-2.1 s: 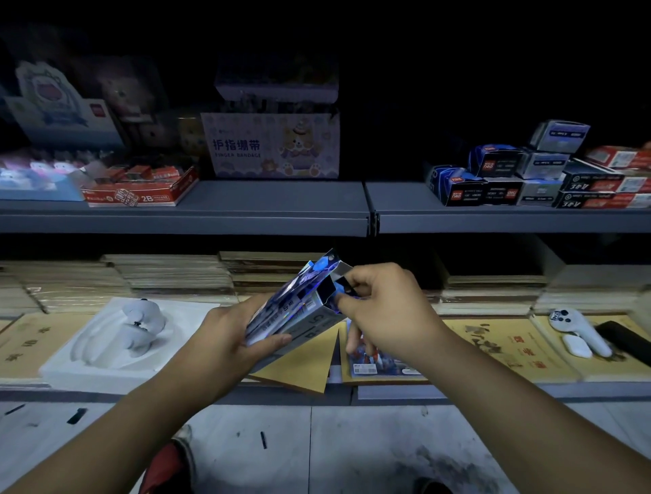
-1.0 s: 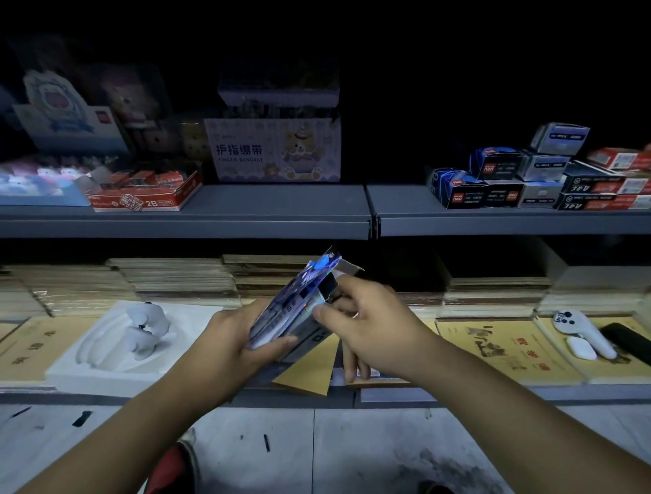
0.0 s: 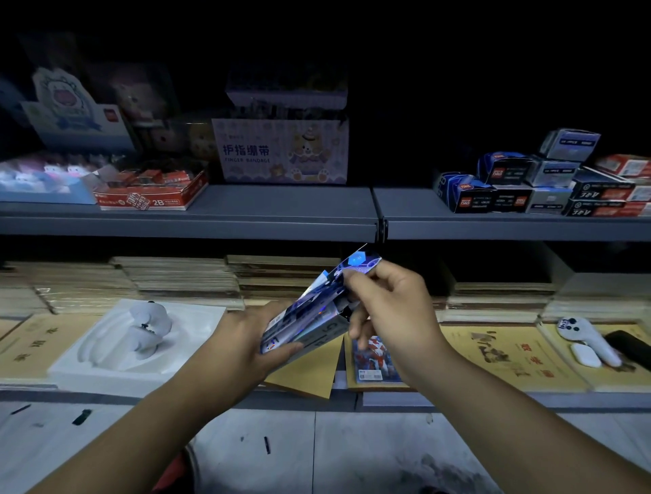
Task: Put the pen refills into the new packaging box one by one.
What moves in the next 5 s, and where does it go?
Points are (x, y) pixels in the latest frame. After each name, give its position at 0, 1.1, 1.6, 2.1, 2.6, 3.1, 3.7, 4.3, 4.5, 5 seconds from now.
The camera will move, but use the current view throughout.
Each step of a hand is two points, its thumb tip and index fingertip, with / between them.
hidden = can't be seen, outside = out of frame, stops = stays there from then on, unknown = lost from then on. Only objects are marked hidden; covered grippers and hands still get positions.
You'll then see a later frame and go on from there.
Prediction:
open pen refill box: (318, 328) (299, 313) (310, 321) (309, 324) (315, 325) (320, 327) (313, 328) stops
bunch of packaged pen refills: (291, 317) (270, 290) (284, 301) (289, 304) (294, 305) (299, 309) (299, 305) (303, 301) (297, 297) (293, 301)
blue-white packaged pen refill: (325, 291) (369, 250) (347, 270) (351, 293) (352, 294) hidden hidden hidden hidden hidden
left hand: (301, 344)/(304, 314) (286, 325)/(284, 307) (294, 333)/(296, 304) (293, 337)/(301, 314) (297, 336)/(305, 305) (297, 341)/(305, 308) (298, 334)/(311, 302) (304, 332)/(311, 298) (305, 329)/(306, 299) (301, 331)/(299, 300)
right hand: (350, 276)/(346, 290) (387, 246)/(383, 244) (339, 282)/(358, 296) (347, 298)/(359, 308) (353, 297)/(347, 305) (338, 341)/(316, 322) (330, 326)/(327, 334) (329, 320)/(328, 325) (323, 308)/(334, 302) (323, 282)/(332, 278)

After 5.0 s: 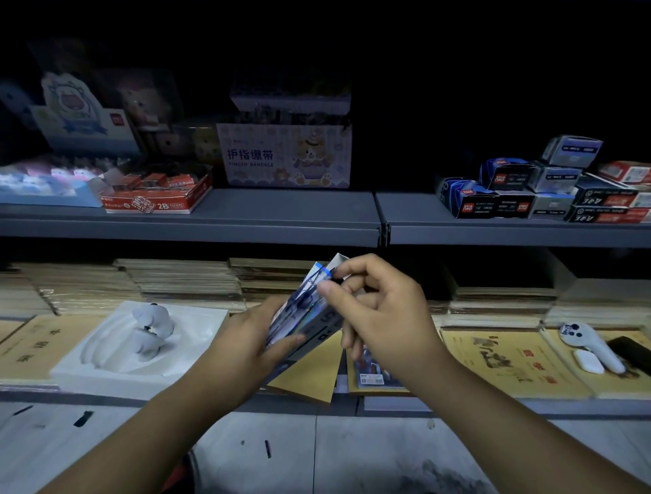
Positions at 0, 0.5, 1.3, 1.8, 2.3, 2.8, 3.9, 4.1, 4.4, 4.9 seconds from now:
open pen refill box: (313, 332) (316, 324) (317, 325) (308, 316) (300, 311) (302, 313) (317, 322) (320, 323) (319, 326) (312, 309)
bunch of packaged pen refills: (296, 305) (309, 297) (306, 294) (285, 299) (268, 289) (275, 289) (300, 307) (300, 307) (298, 310) (293, 290)
blue-white packaged pen refill: hidden (307, 315) (322, 302) (364, 262) (380, 245) (349, 272) hidden hidden hidden hidden
left hand: (303, 335)/(301, 304) (300, 334)/(302, 302) (297, 332)/(297, 301) (291, 326)/(288, 300) (284, 321)/(284, 293) (289, 323)/(287, 292) (301, 340)/(305, 310) (302, 342)/(305, 319) (301, 344)/(302, 320) (305, 325)/(306, 296)
right hand: (326, 287)/(335, 283) (338, 292)/(337, 309) (373, 260)/(372, 270) (394, 247)/(388, 249) (416, 232)/(414, 233) (352, 275)/(354, 284) (354, 325)/(332, 315) (342, 347)/(322, 325) (329, 363)/(313, 327) (330, 305)/(335, 297)

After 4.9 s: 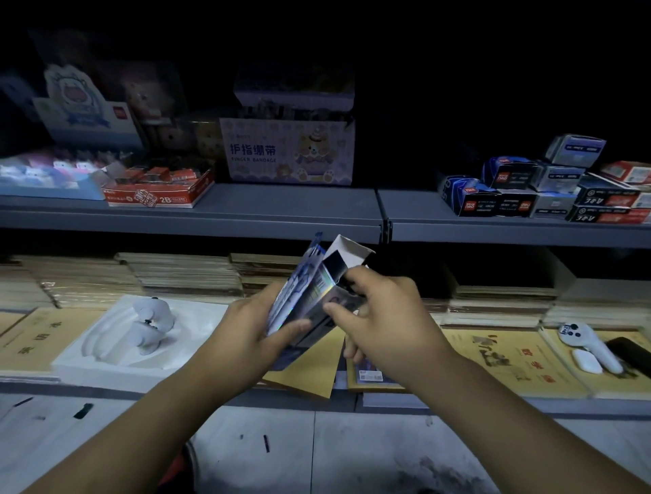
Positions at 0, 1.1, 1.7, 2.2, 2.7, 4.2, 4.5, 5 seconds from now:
open pen refill box: (313, 304) (321, 314) (320, 326) (316, 324) (321, 320) (293, 300) (291, 302) (306, 306)
bunch of packaged pen refills: (295, 285) (306, 297) (308, 302) (302, 300) (307, 290) (261, 284) (261, 282) (281, 287)
blue-white packaged pen refill: hidden hidden hidden hidden (313, 302) (385, 230) (376, 233) (348, 268)
left hand: (307, 320)/(307, 291) (308, 332)/(311, 301) (313, 333)/(316, 304) (302, 329)/(303, 296) (303, 329)/(305, 290) (283, 308)/(280, 282) (282, 307)/(279, 279) (295, 320)/(294, 291)
right hand: (331, 300)/(337, 292) (317, 329)/(326, 310) (326, 307)/(340, 313) (319, 285)/(337, 306) (350, 276)/(347, 311) (433, 223)/(431, 222) (420, 224)/(417, 222) (374, 255)/(361, 249)

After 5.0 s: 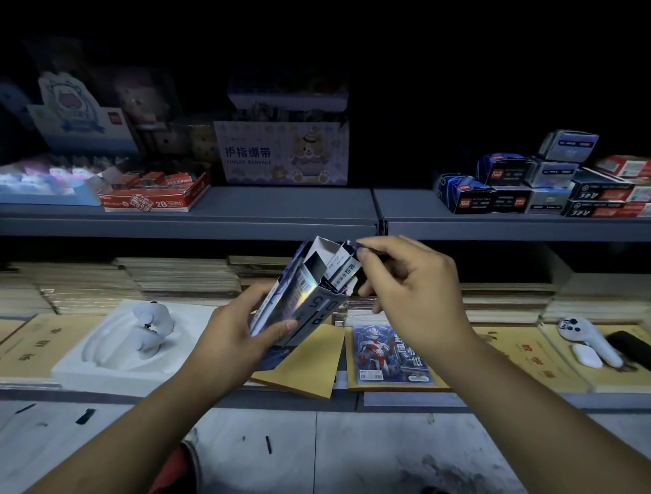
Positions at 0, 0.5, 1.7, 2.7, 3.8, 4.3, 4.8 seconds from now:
open pen refill box: (303, 307) (305, 304) (318, 309) (311, 321) (299, 317) (308, 324) (316, 325)
bunch of packaged pen refills: (278, 288) (278, 290) (294, 296) (285, 289) (282, 290) (297, 299) (304, 307)
blue-white packaged pen refill: (343, 268) (355, 274) hidden hidden hidden hidden hidden
left hand: (292, 320)/(290, 292) (295, 319)/(293, 290) (301, 329)/(303, 299) (322, 340)/(317, 305) (308, 339)/(296, 301) (309, 343)/(301, 306) (304, 346)/(306, 320)
right hand: (369, 254)/(355, 248) (359, 275)/(352, 277) (349, 321)/(327, 308) (309, 310)/(315, 277) (335, 303)/(328, 279) (329, 319)/(324, 308) (303, 358)/(306, 333)

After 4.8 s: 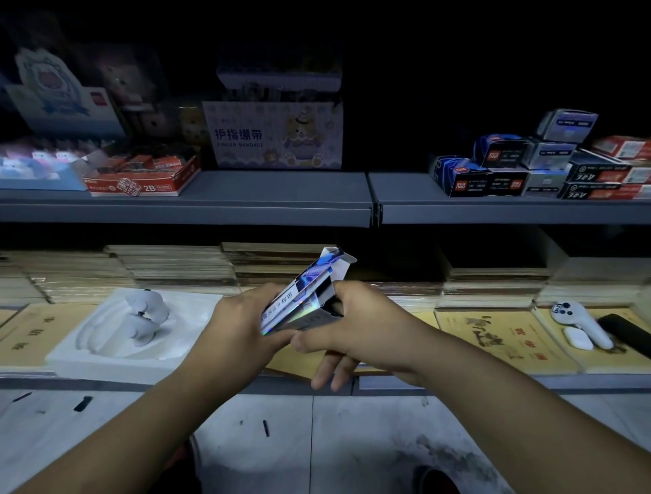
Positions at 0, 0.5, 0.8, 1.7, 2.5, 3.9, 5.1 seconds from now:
open pen refill box: (309, 310) (307, 312) (303, 310) (310, 312) (284, 302) (300, 311) (311, 318)
blue-white packaged pen refill: hidden hidden hidden (316, 279) (341, 251) hidden hidden
blue-white packaged pen refill: hidden hidden hidden (302, 272) (265, 278) (287, 292) (296, 301)
left hand: (298, 331)/(299, 305) (303, 330)/(299, 308) (308, 331)/(301, 308) (304, 327)/(295, 294) (289, 317)/(281, 285) (298, 326)/(283, 300) (301, 332)/(289, 308)
right hand: (296, 341)/(299, 317) (296, 340)/(315, 322) (307, 309)/(320, 320) (328, 254)/(331, 277) (347, 241)/(349, 259) (332, 303)/(316, 308) (301, 354)/(291, 331)

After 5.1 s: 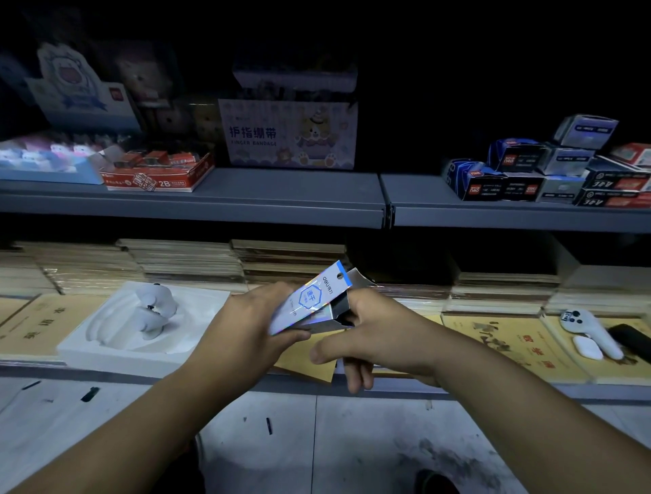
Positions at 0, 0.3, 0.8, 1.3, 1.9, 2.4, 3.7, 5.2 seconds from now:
open pen refill box: (321, 318) (313, 309) (308, 298) (318, 318) (287, 303) (293, 312) (298, 318) (297, 313)
blue-white packaged pen refill: (307, 299) (301, 288) (291, 274) (310, 298) (375, 237) (361, 252) (337, 295) hidden
left hand: (312, 331)/(300, 306) (317, 325)/(301, 300) (315, 317)/(304, 281) (321, 328)/(306, 300) (294, 318)/(274, 304) (296, 319)/(291, 295) (306, 339)/(300, 304) (293, 336)/(297, 320)
right hand: (312, 353)/(302, 330) (320, 318)/(316, 307) (320, 291)/(321, 264) (316, 283)/(340, 300) (397, 217)/(401, 222) (387, 237)/(394, 199) (326, 290)/(314, 294) (295, 328)/(300, 317)

